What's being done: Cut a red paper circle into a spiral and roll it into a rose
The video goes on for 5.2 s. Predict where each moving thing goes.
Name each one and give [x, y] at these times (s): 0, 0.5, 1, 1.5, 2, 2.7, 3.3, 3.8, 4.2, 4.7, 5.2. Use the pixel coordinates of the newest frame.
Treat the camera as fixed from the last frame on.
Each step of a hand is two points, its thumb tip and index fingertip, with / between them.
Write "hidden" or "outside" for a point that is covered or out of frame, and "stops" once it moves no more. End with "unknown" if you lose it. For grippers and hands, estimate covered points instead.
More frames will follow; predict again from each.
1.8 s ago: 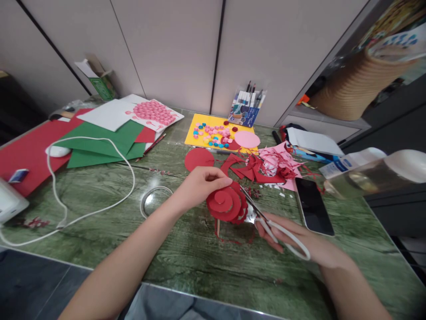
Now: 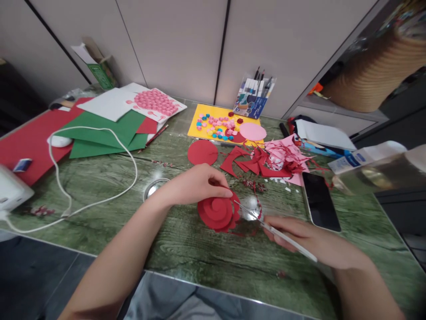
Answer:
red paper spiral: [218, 210] [215, 216] [211, 220] [212, 216] [226, 198] [242, 193] [245, 195] [245, 196] [230, 194] [223, 189] [230, 190]
white-handled scissors: [272, 230] [271, 235] [267, 238] [268, 237] [271, 221] [272, 219] [267, 215] [272, 218] [265, 218] stops
left hand: [232, 194]/[226, 199] [231, 203]/[226, 207] [229, 208]/[224, 212] [229, 204]/[224, 207] [237, 180]/[231, 188] [243, 171]/[238, 180] [244, 173]/[240, 182] [244, 173]/[238, 183] [239, 175]/[234, 184] [235, 173]/[229, 183] [238, 172]/[230, 183]
right hand: [272, 236]/[263, 237] [267, 241]/[270, 250] [269, 245]/[268, 251] [267, 243]/[269, 251] [270, 227]/[257, 235] [273, 220]/[256, 226] [263, 215]/[247, 219] [268, 218]/[251, 224] [264, 223]/[248, 225] [257, 223]/[245, 226] [257, 221]/[247, 224]

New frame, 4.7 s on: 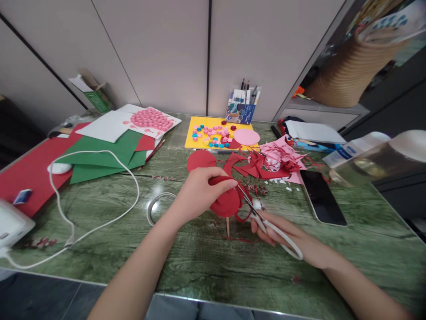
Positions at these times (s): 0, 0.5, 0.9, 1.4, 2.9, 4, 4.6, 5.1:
red paper spiral: [226, 197] [232, 198] [241, 199] [245, 201] [225, 202] [210, 211] [210, 214] [209, 219]
white-handled scissors: [266, 223] [267, 221] [272, 219] [272, 220] [269, 221] [266, 231] [265, 232] [264, 237]
left hand: [236, 181]/[231, 191] [238, 179]/[231, 190] [243, 178]/[237, 189] [243, 178]/[237, 191] [236, 182]/[229, 193] [228, 196]/[223, 206] [229, 199]/[220, 209] [229, 207]/[221, 213]
right hand: [263, 227]/[252, 232] [263, 225]/[254, 229] [266, 220]/[259, 227] [267, 219]/[264, 229] [266, 228]/[261, 231] [266, 241]/[267, 243] [265, 243]/[267, 246] [265, 245]/[263, 248]

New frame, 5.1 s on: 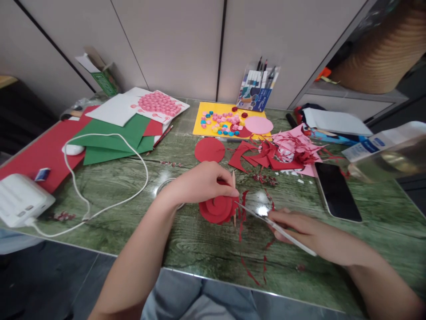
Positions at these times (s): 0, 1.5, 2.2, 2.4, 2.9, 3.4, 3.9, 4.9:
red paper spiral: [218, 204] [249, 187] [258, 192] [258, 192] [257, 191] [249, 188] [234, 192] [229, 194]
white-handled scissors: [273, 226] [286, 214] [286, 215] [285, 214] [285, 213] [287, 213] [279, 214] [278, 217]
left hand: [239, 194]/[230, 200] [256, 164]/[249, 175] [257, 166]/[253, 178] [258, 166]/[253, 178] [257, 165]/[252, 179] [257, 165]/[249, 178] [249, 172]/[240, 183] [242, 175]/[242, 178]
right hand: [273, 233]/[271, 237] [287, 218]/[269, 228] [283, 217]/[264, 225] [280, 215]/[267, 224] [280, 214]/[274, 226] [279, 214]/[280, 227] [276, 222]/[269, 226] [272, 224]/[267, 228]

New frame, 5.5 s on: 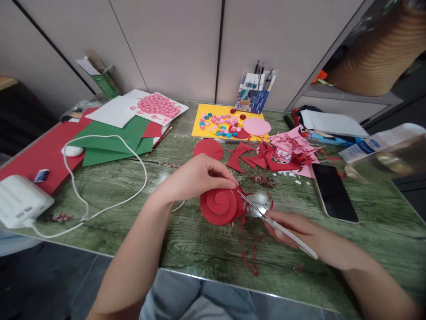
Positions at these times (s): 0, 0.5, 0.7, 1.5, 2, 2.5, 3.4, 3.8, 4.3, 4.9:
red paper spiral: [220, 204] [214, 215] [212, 218] [214, 214] [240, 192] [251, 188] [257, 193] [261, 194] [258, 194] [251, 189]
white-handled scissors: [274, 224] [273, 234] [273, 238] [274, 235] [283, 217] [286, 217] [286, 217] [286, 217] [287, 215] [286, 212]
left hand: [236, 186]/[237, 188] [233, 201]/[236, 204] [232, 207]/[234, 211] [233, 202]/[237, 206] [250, 171]/[250, 171] [251, 164]/[251, 161] [255, 167]/[255, 165] [256, 170]/[257, 166] [258, 169]/[257, 166] [254, 169]/[250, 167]

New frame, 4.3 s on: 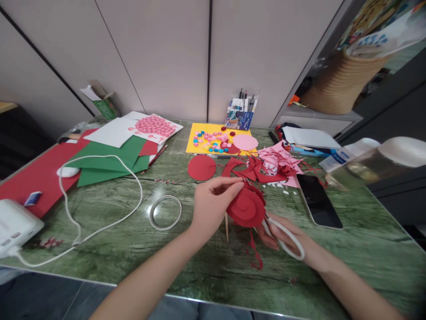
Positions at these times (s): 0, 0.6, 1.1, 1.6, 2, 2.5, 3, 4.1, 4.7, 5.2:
red paper spiral: [246, 206] [239, 202] [224, 208] [212, 218] [220, 198] [222, 200] [226, 205] [216, 216] [212, 222] [210, 226]
white-handled scissors: [273, 225] [272, 222] [269, 225] [267, 235] [268, 223] [269, 224] [270, 225] [268, 235] [267, 242] [266, 245]
left hand: [243, 184]/[243, 181] [240, 184]/[237, 182] [234, 189]/[234, 190] [227, 203]/[231, 204] [228, 187]/[231, 180] [231, 185]/[227, 192] [234, 187]/[226, 198] [229, 200]/[222, 208] [228, 210]/[222, 217] [228, 218]/[223, 223]
right hand: [267, 225]/[264, 238] [267, 224]/[269, 238] [266, 234]/[257, 232] [263, 240]/[262, 246] [264, 230]/[262, 235] [265, 231]/[261, 235] [264, 232]/[257, 233] [265, 243]/[259, 244] [266, 251]/[263, 254] [267, 255]/[265, 257]

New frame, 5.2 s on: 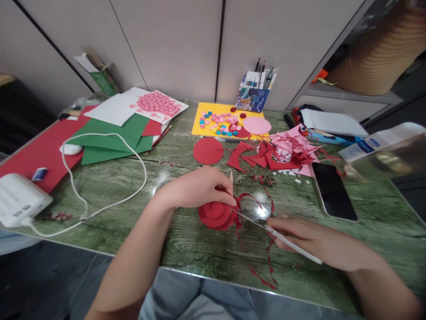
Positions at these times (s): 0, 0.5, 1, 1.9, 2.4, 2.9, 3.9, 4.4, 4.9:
red paper spiral: [218, 211] [227, 192] [251, 184] [258, 185] [252, 185] [244, 187] [229, 186] [228, 190] [216, 199]
white-handled scissors: [275, 233] [277, 220] [284, 213] [283, 208] [284, 206] [281, 208] [277, 211] [278, 215] [275, 226]
left hand: [238, 204]/[232, 208] [242, 180]/[234, 188] [257, 166]/[251, 176] [256, 165]/[253, 177] [256, 164]/[251, 176] [251, 166]/[245, 179] [241, 167]/[242, 169] [242, 172]/[243, 173] [235, 188]/[238, 190]
right hand: [277, 242]/[273, 244] [273, 224]/[265, 233] [283, 214]/[260, 217] [280, 208]/[269, 219] [281, 209]/[274, 220] [278, 211]/[277, 224] [271, 217]/[270, 225] [275, 221]/[268, 224] [272, 233]/[268, 236]

